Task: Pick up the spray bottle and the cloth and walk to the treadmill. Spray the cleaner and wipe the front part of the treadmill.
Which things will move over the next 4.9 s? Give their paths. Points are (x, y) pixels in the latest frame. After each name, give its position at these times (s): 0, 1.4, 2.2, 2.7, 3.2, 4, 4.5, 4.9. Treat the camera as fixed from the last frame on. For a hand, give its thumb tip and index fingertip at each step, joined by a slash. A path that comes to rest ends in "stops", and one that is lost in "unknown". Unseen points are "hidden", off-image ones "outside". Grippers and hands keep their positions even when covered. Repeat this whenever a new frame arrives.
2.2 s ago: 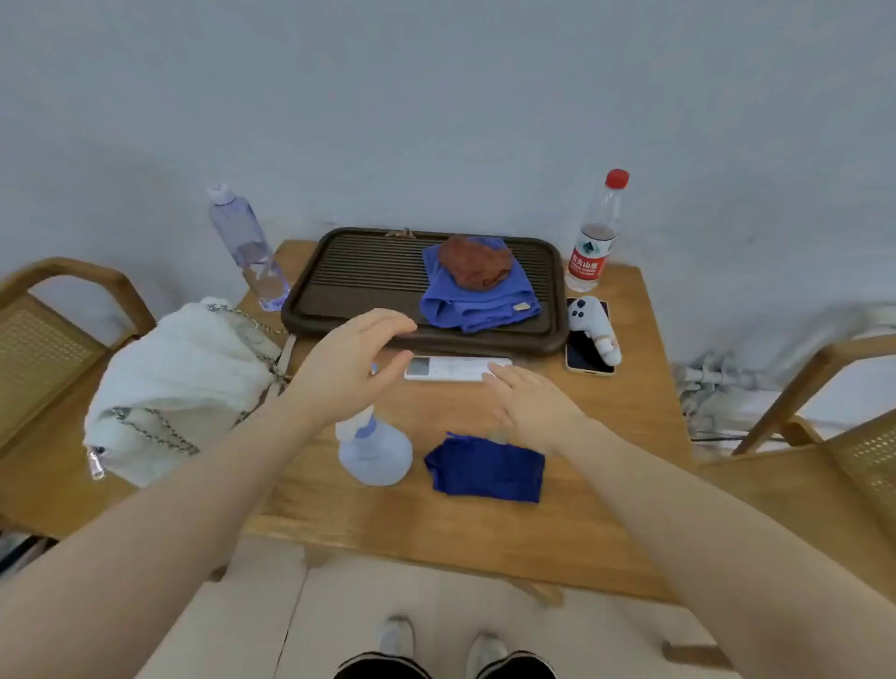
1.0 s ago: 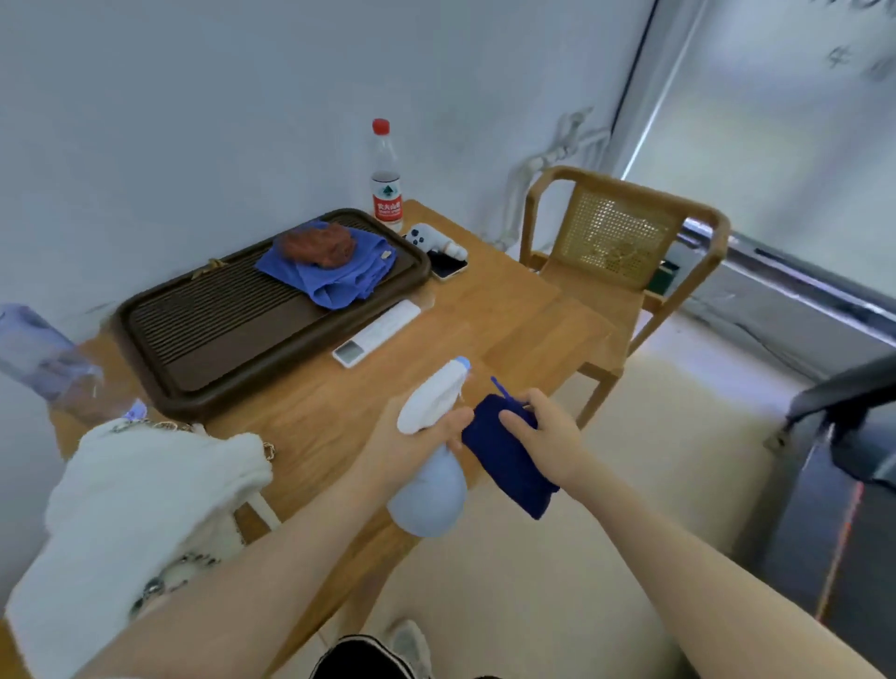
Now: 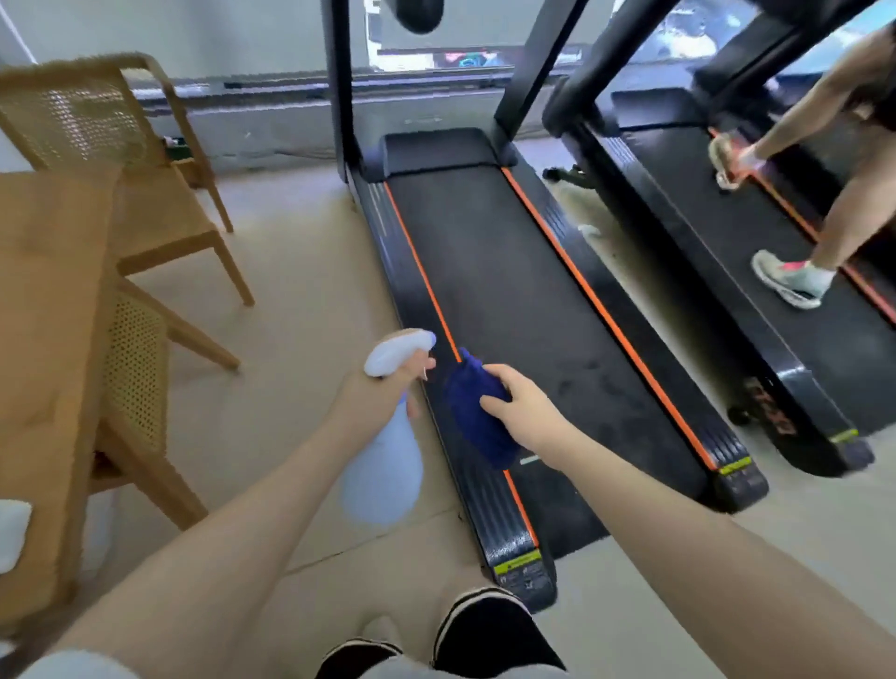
pale blue spray bottle: (386, 441) (603, 163) (473, 80) (424, 177) (409, 188) (422, 187) (445, 189) (418, 189)
dark navy cloth: (479, 409) (635, 156) (517, 73) (453, 173) (434, 181) (433, 164) (446, 163) (424, 165)
left hand: (420, 348)/(437, 341) (612, 105)/(599, 107) (473, 51)/(462, 53) (424, 155)/(424, 155) (410, 169)/(408, 172) (416, 176)/(414, 178) (441, 180)/(438, 182) (411, 178)/(408, 183)
right hand: (485, 401)/(473, 372) (645, 143)/(629, 136) (518, 68)/(506, 65) (453, 169)/(450, 167) (436, 173)/(435, 173) (432, 158)/(429, 157) (444, 156)/(441, 151) (425, 166)/(418, 158)

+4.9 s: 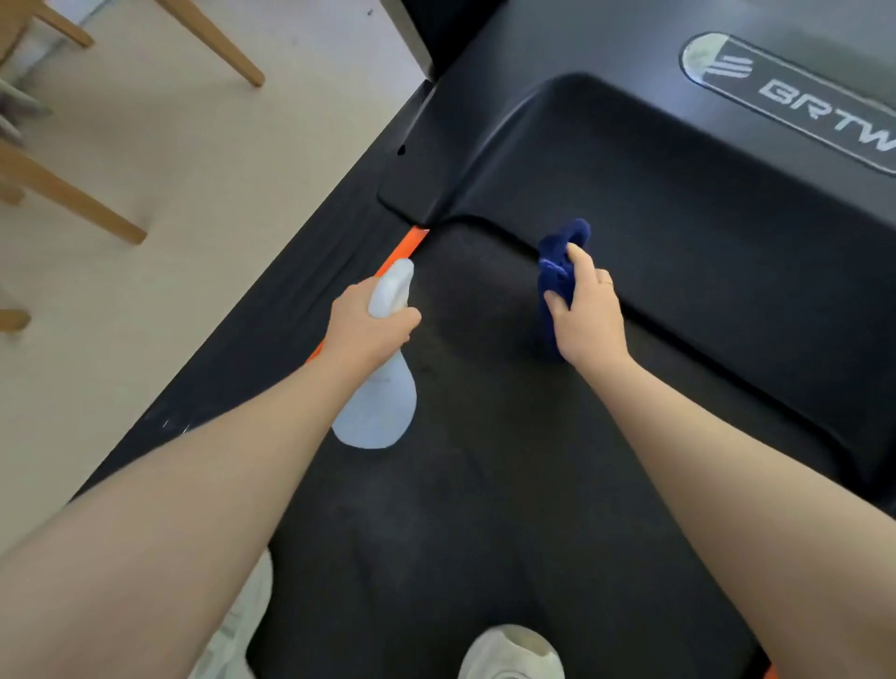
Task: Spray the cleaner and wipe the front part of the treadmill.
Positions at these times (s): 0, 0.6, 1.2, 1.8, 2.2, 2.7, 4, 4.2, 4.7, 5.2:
pale blue spray bottle: (381, 371) (352, 327) (352, 323) (367, 332) (370, 338) (381, 349) (321, 383) stops
dark navy cloth: (559, 280) (444, 295) (491, 249) (472, 306) (505, 304) (577, 294) (414, 348) (443, 285) (429, 308) (413, 336)
left hand: (408, 313)/(402, 311) (381, 263)/(373, 243) (378, 261)/(370, 240) (404, 277)/(401, 256) (413, 278)/(412, 257) (438, 294)/(438, 276) (336, 312)/(332, 297) (338, 314)/(331, 294) stops
right hand: (553, 285)/(568, 240) (431, 322)/(424, 286) (486, 269)/(478, 236) (481, 331)/(464, 308) (510, 329)/(493, 295) (576, 301)/(572, 266) (400, 355)/(383, 322) (438, 291)/(429, 259) (415, 314)/(408, 280) (408, 357)/(396, 321)

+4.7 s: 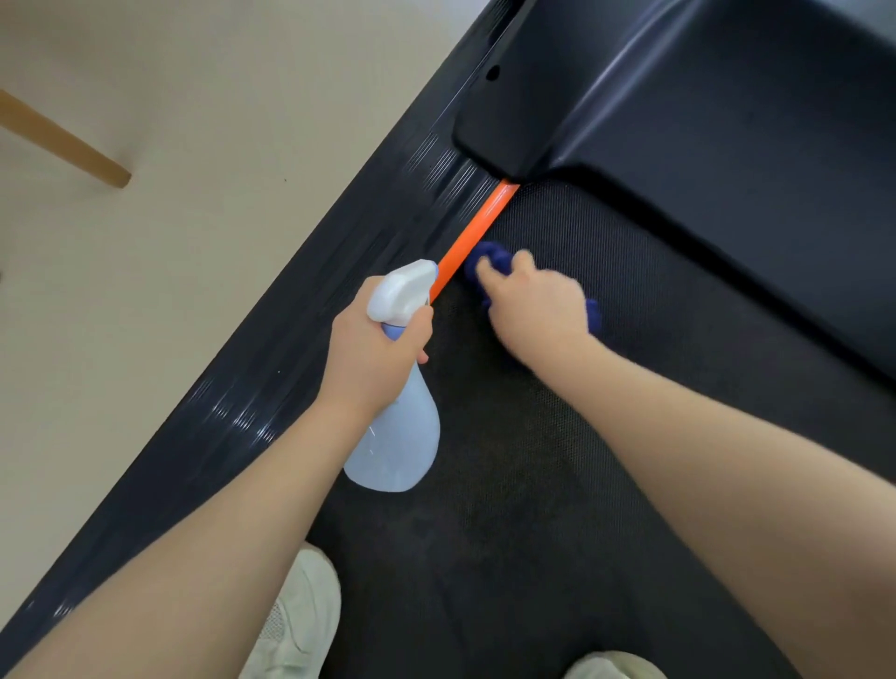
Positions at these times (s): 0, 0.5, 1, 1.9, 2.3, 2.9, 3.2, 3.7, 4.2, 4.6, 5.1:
pale blue spray bottle: (398, 392) (397, 394) (391, 389) (413, 401) (404, 392) (418, 357) (443, 361) (528, 299) (570, 329) (614, 331) (829, 363)
dark navy cloth: (514, 286) (491, 320) (497, 290) (499, 361) (490, 353) (601, 288) (567, 345) (660, 323) (725, 308) (732, 306) outside
left hand: (423, 310)/(418, 284) (423, 309)/(415, 281) (412, 308)/(410, 281) (452, 321)/(453, 293) (442, 309)/(440, 285) (475, 290)/(477, 255) (511, 291)/(516, 267) (604, 229)/(603, 212) (654, 258)/(662, 242) (673, 241)/(693, 233) outside
right hand: (497, 293)/(485, 250) (486, 346)/(469, 300) (493, 329)/(481, 292) (513, 402)/(483, 366) (483, 377)/(465, 335) (595, 308)/(597, 256) (570, 358)/(566, 300) (662, 335)/(661, 281) (713, 366)/(710, 309) (749, 303)/(738, 261) outside

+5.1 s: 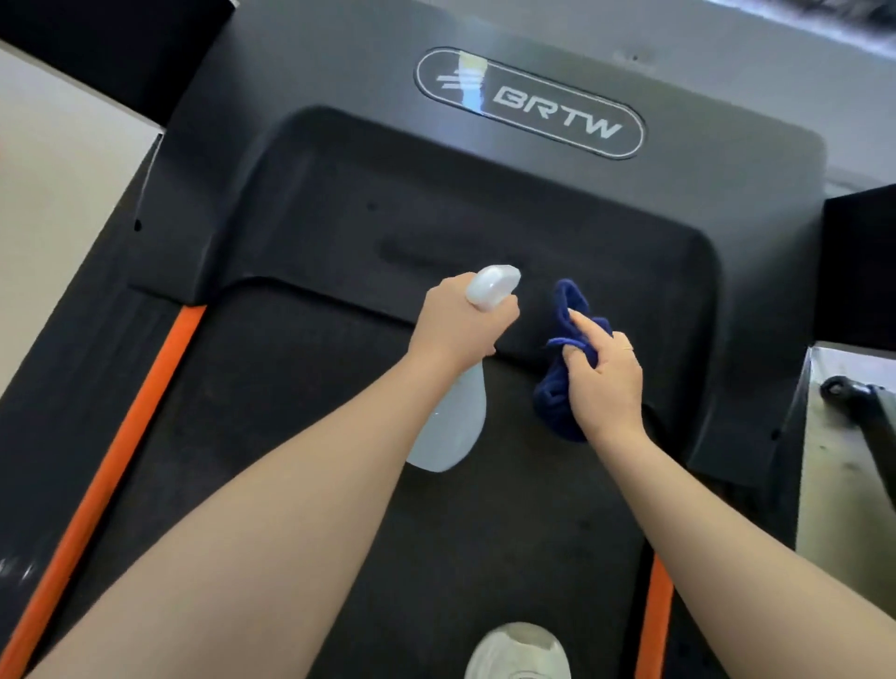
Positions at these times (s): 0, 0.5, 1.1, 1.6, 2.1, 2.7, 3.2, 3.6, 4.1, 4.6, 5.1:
pale blue spray bottle: (458, 385) (342, 331) (212, 299) (195, 331) (240, 356) (348, 368) (412, 358) (391, 337) (338, 331) (273, 307) (345, 323)
dark navy cloth: (564, 364) (544, 262) (309, 189) (317, 203) (435, 243) (539, 310) (538, 316) (630, 289) (439, 272) (395, 198) (496, 226)
left hand: (500, 303)/(494, 309) (366, 241)/(360, 258) (239, 219)/(231, 206) (208, 247)/(208, 241) (259, 276)/(261, 275) (371, 285)/(373, 286) (442, 282)/(443, 284) (415, 262)/(417, 260) (355, 255)/(357, 246) (283, 229)/(283, 215) (370, 250)/(370, 236)
right hand: (574, 342)/(571, 305) (535, 271)/(558, 226) (297, 205)/(300, 141) (306, 219)/(315, 158) (430, 266)/(433, 217) (543, 339)/(524, 298) (543, 344)/(520, 304) (608, 305)/(645, 256) (435, 303)/(418, 256) (365, 213)/(362, 157) (480, 258)/(481, 189)

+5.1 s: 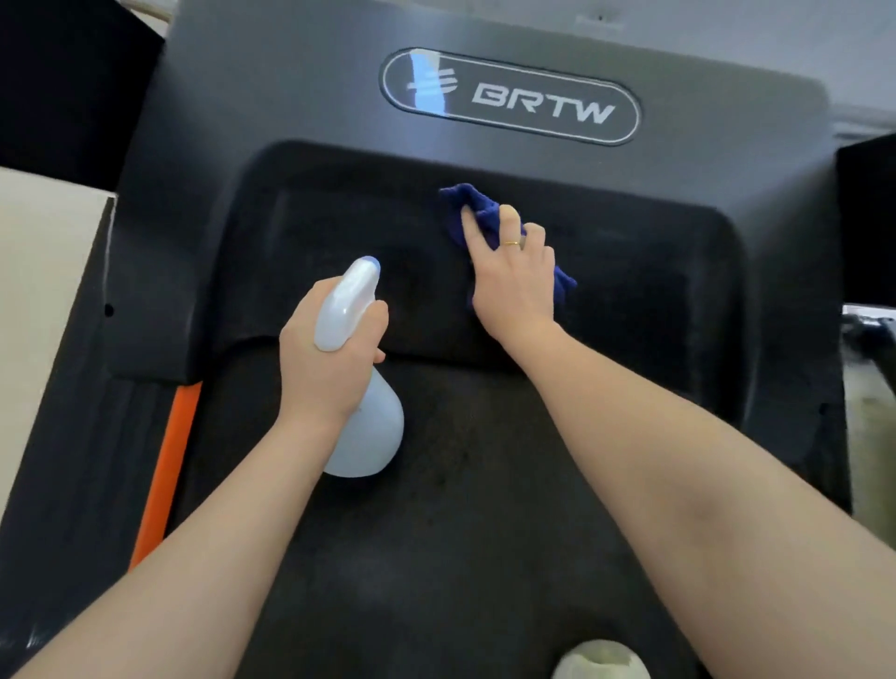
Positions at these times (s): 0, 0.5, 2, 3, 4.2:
pale blue spray bottle: (364, 388) (472, 445) (314, 537) (211, 595) (140, 620)
dark navy cloth: (497, 238) (672, 333) (442, 431) (375, 485) (313, 429)
left hand: (376, 303)/(373, 287) (512, 364)/(519, 352) (322, 441)/(317, 453) (196, 519)/(202, 493) (123, 543)/(136, 522)
right hand: (485, 275)/(475, 201) (664, 365)/(678, 310) (465, 443)/(431, 417) (372, 511)/(327, 491) (337, 451)/(291, 421)

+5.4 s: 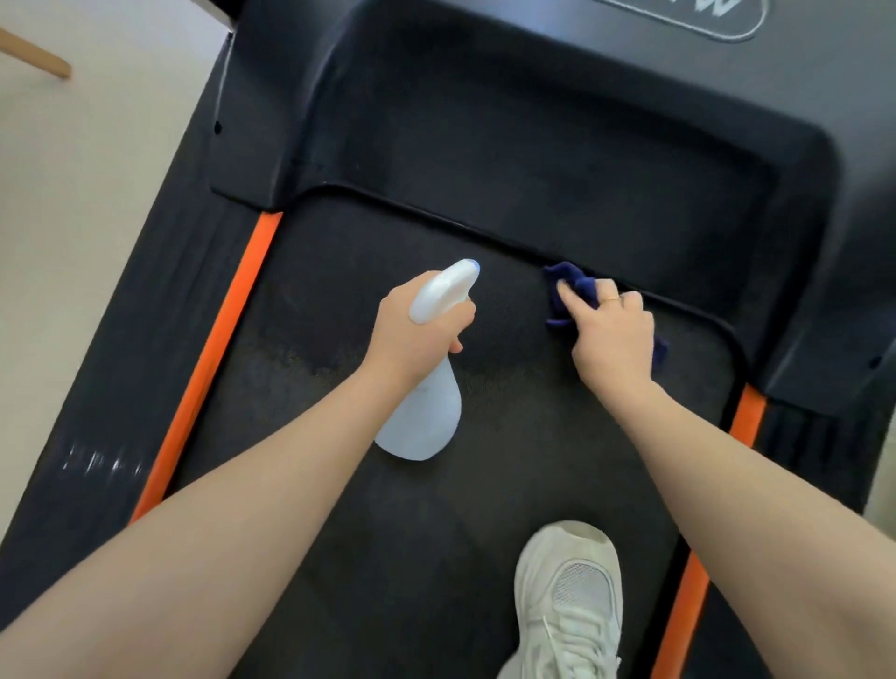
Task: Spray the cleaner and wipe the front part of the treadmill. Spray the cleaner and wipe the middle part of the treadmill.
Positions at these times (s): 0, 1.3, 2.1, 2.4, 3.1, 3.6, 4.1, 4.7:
pale blue spray bottle: (426, 378) (422, 413) (437, 422) (537, 443) (490, 363) (471, 347) (477, 359) (483, 370)
dark navy cloth: (588, 305) (634, 354) (682, 388) (724, 457) (612, 350) (564, 320) (630, 342) (696, 382)
left hand: (466, 304)/(463, 302) (466, 342)/(469, 337) (514, 360)/(503, 355) (641, 433)/(634, 411) (538, 302)/(537, 306) (517, 292)/(527, 277) (541, 309)/(539, 298) (560, 330)/(563, 315)
right hand: (591, 334)/(572, 282) (609, 363)/(624, 308) (685, 399)/(693, 351) (757, 435)/(737, 395) (592, 337)/(611, 296) (527, 348)/(528, 303) (616, 347)/(630, 306) (695, 396)/(720, 348)

